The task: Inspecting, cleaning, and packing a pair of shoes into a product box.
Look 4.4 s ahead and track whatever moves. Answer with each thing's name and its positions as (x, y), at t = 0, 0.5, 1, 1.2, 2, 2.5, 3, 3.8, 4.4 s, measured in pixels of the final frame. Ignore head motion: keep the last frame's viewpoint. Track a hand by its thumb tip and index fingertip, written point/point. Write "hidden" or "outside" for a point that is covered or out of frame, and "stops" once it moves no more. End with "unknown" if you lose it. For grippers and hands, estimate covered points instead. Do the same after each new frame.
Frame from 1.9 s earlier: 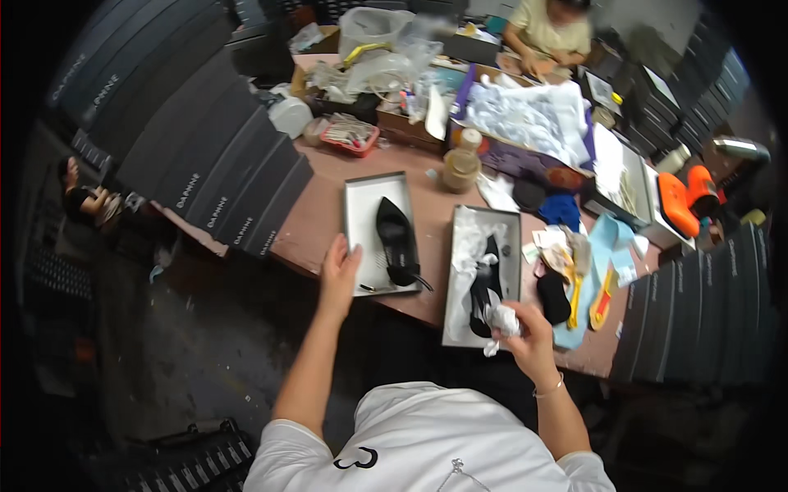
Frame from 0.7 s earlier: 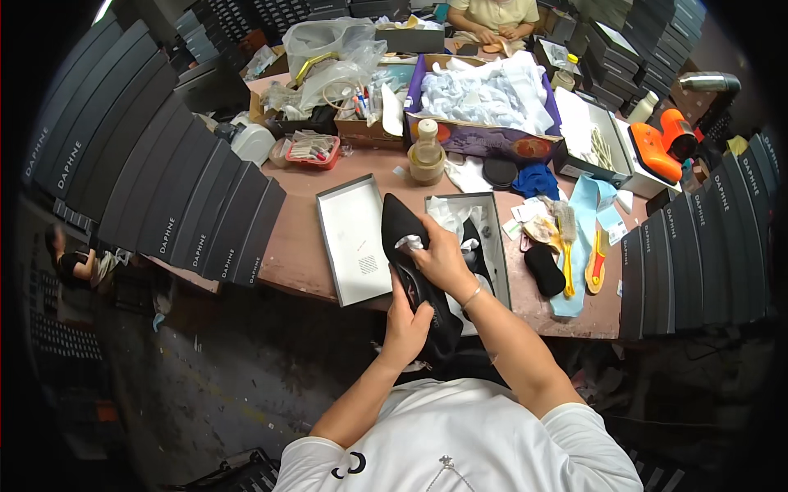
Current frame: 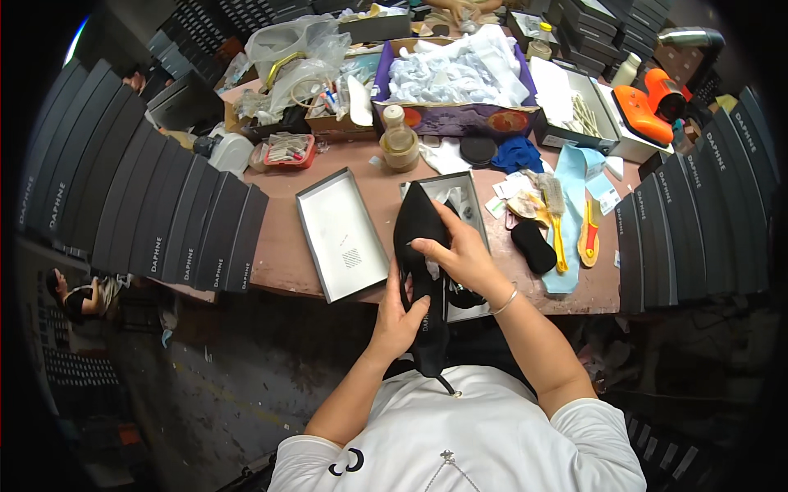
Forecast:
black pointed high-heel shoe: (422, 273) (422, 278) (423, 291) (417, 308) (442, 280) (451, 286) (436, 267) (469, 272) (472, 272)
crumpled white paper stuffing: (420, 247) (424, 249) (431, 248) (434, 248) (445, 245) (457, 274) (441, 232) hidden hidden
yellow brush with red handle: (590, 234) (590, 234) (590, 234) (591, 230) (596, 220) (567, 195) (574, 198) (566, 228) (566, 228)
left hand: (424, 300)/(396, 253) (427, 301)/(397, 259) (386, 269)/(424, 263) (382, 275)/(408, 262) (451, 289)/(456, 276) (452, 311)/(452, 258) (448, 276)/(448, 253) (488, 297)/(487, 293) (502, 306)/(499, 295)
right hand: (417, 248)/(427, 206) (434, 261)/(436, 203) (416, 264)/(423, 221) (403, 278)/(407, 239) (588, 227)/(596, 226) (548, 231)/(543, 209) (564, 220)/(568, 190) (544, 294)/(519, 287) (511, 308)/(494, 305)

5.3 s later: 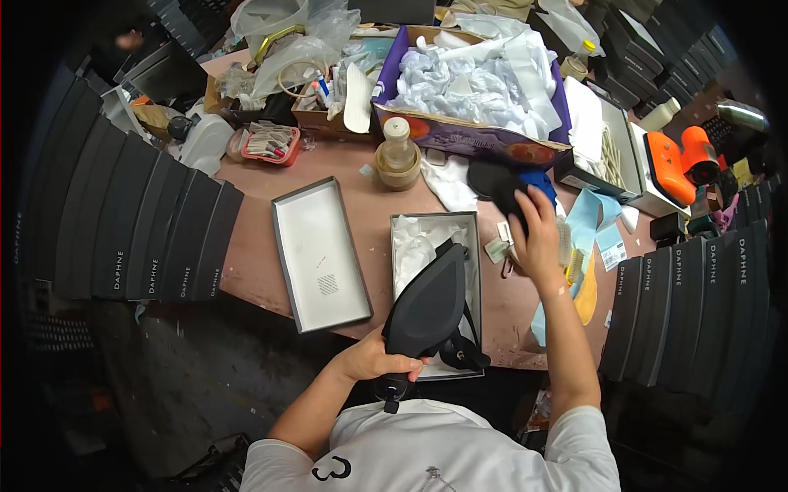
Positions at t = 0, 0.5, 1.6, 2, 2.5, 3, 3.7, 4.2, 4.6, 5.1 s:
black pointed high-heel shoe: (422, 317) (422, 341) (359, 258) stops
black pointed high-heel shoe: (458, 335) (458, 335) (465, 327) (483, 323) (437, 288) (475, 336) (467, 352) (458, 352) (469, 357) (434, 310)
black oblong polishing pad: (507, 197) (427, 289) (488, 348) (476, 398) (486, 181) (482, 265) (481, 261) (507, 291) (485, 293) (477, 349)
left hand: (421, 366)/(430, 349) (418, 373)/(416, 370) (397, 318)/(403, 322) (453, 319)/(505, 299) (437, 341)/(454, 328) (467, 374)/(468, 370) (452, 393)/(454, 387) (437, 400)/(447, 387) (443, 376)/(461, 371) (419, 273)/(455, 300)
right hand: (513, 220)/(518, 197) (464, 290)/(448, 269) (491, 349)/(484, 325) (487, 381)/(480, 357) (493, 180)/(489, 167) (485, 284)/(492, 270) (489, 299)/(498, 294) (523, 345)/(531, 332) (524, 319)/(526, 310) (491, 380)/(486, 367)

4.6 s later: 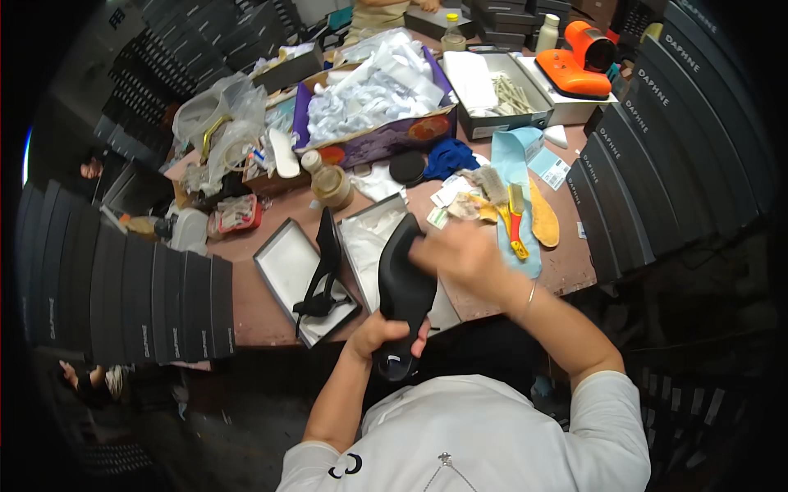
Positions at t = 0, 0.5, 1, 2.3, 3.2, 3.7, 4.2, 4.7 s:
black pointed high-heel shoe: (404, 293) (352, 276) (364, 280) (368, 374) (349, 322) (361, 341) (347, 359) (315, 339)
yellow brush with red handle: (516, 221) (516, 221) (516, 221) (516, 221) (525, 209) (427, 325) (383, 316) (391, 327)
black oblong polishing pad: (421, 250) (450, 304) (402, 312) (434, 204) stops
left hand: (399, 321)/(423, 318) (351, 251)/(395, 264) (342, 251)/(391, 259) (396, 334)/(434, 343) (360, 302)/(387, 300) (359, 306)/(372, 298) (325, 300)/(338, 290) (314, 302)/(324, 285)
right hand: (442, 246)/(434, 236) (460, 320)/(445, 307) (429, 336)/(409, 328) (403, 351)/(370, 340) (526, 223)/(534, 193) (441, 340)/(418, 317) (416, 340)/(387, 322) (412, 345)/(392, 322)

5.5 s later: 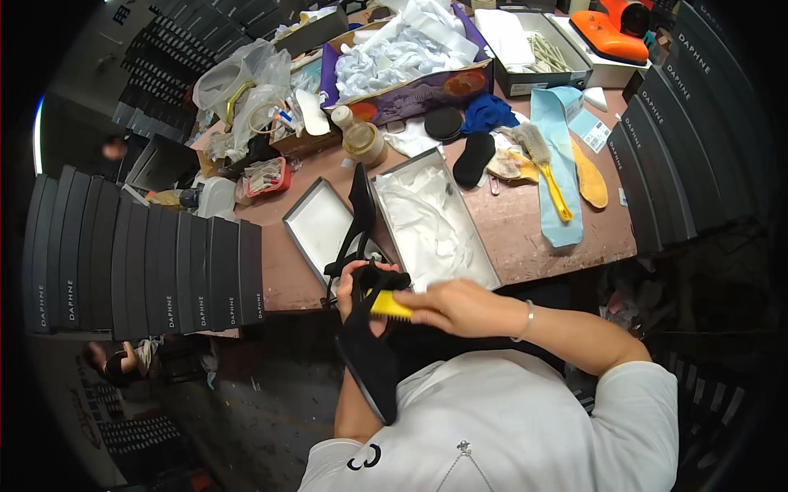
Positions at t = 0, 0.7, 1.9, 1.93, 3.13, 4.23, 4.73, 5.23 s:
black pointed high-heel shoe: (356, 221) (356, 221) (356, 221) (356, 221) (392, 262) (330, 316) (367, 339) (376, 349)
black pointed high-heel shoe: (367, 338) (349, 285) (427, 224) stops
yellow brush with red handle: (404, 306) (460, 290) (469, 242) (474, 240) (330, 236) (438, 295) (415, 297) (387, 339)
left hand: (345, 277)/(362, 264) (355, 266)/(380, 256) (428, 276)/(447, 273) (424, 284)/(432, 277) (356, 280)/(404, 275) (318, 294)/(332, 283) (340, 303)/(357, 295) (338, 300)/(353, 292)
right hand: (418, 315)/(404, 293) (483, 308)/(463, 283) (489, 265)/(483, 222) (489, 266)/(486, 221) (381, 281)/(375, 263) (465, 314)/(441, 293) (448, 303)/(422, 283) (406, 354)/(381, 333)

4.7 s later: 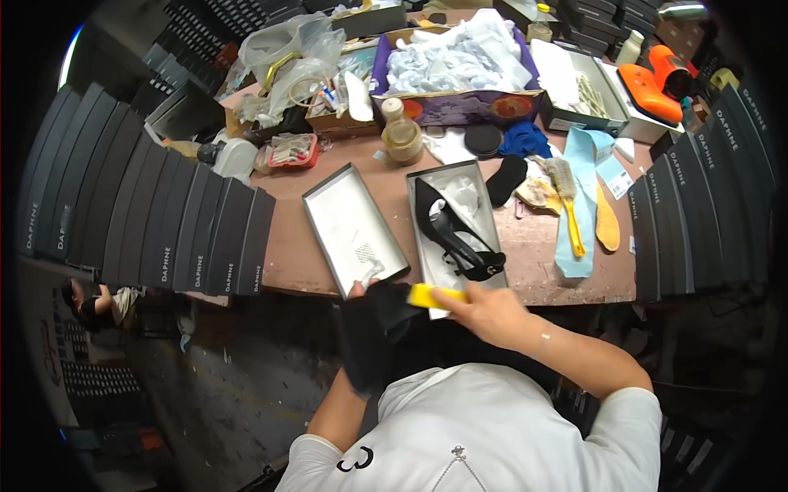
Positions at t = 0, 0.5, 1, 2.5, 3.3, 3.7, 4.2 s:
black pointed high-heel shoe: (373, 330) (378, 341) (384, 342) (385, 341) (342, 271) (372, 281) (382, 245)
crumpled white paper stuffing: hidden hidden hidden hidden (322, 259) (346, 243) (376, 225)
yellow brush with red handle: (440, 296) (404, 332) (385, 307) (401, 328) (561, 222) (544, 232) (544, 232)
small white packet: (372, 267) (372, 267) (372, 267) (372, 267) hidden hidden (341, 287)
left hand: (357, 288)/(376, 284) (354, 285)/(370, 280) (338, 288)/(353, 284) (339, 282)/(358, 272) (376, 254)/(401, 257) (395, 279)/(415, 282) (348, 292)/(358, 294)
right hand: (463, 310)/(444, 285) (413, 351)/(391, 326) (395, 335)/(384, 306) (408, 325)/(389, 317) (558, 240)/(569, 213) (454, 328)/(418, 299) (388, 306)/(388, 280)

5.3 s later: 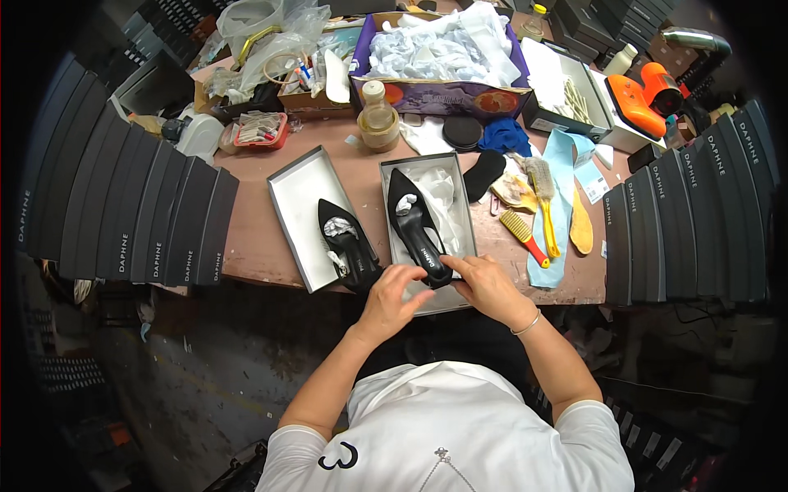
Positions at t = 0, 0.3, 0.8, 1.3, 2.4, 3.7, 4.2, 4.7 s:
black pointed high-heel shoe: (417, 229) (415, 227) (414, 226) (422, 229) (419, 231) (519, 239) (529, 244) (537, 242)
white tissue paper sheet: (442, 207) (442, 207) (442, 207) (442, 207) (442, 207) (463, 227) (407, 216) (412, 216)
left hand: (428, 289)/(422, 276) (434, 291)/(425, 278) (422, 289)/(431, 279) (435, 288)/(436, 276) (432, 282)/(430, 271) (462, 283)/(454, 257) (359, 169)/(354, 150) (428, 116)/(423, 126)
right hand: (456, 285)/(444, 258) (448, 290)/(438, 259) (473, 231)/(462, 218) (415, 218)/(404, 213) (405, 208)/(407, 184) (563, 277)/(538, 260) (573, 305)/(552, 280) (587, 284)/(557, 263)

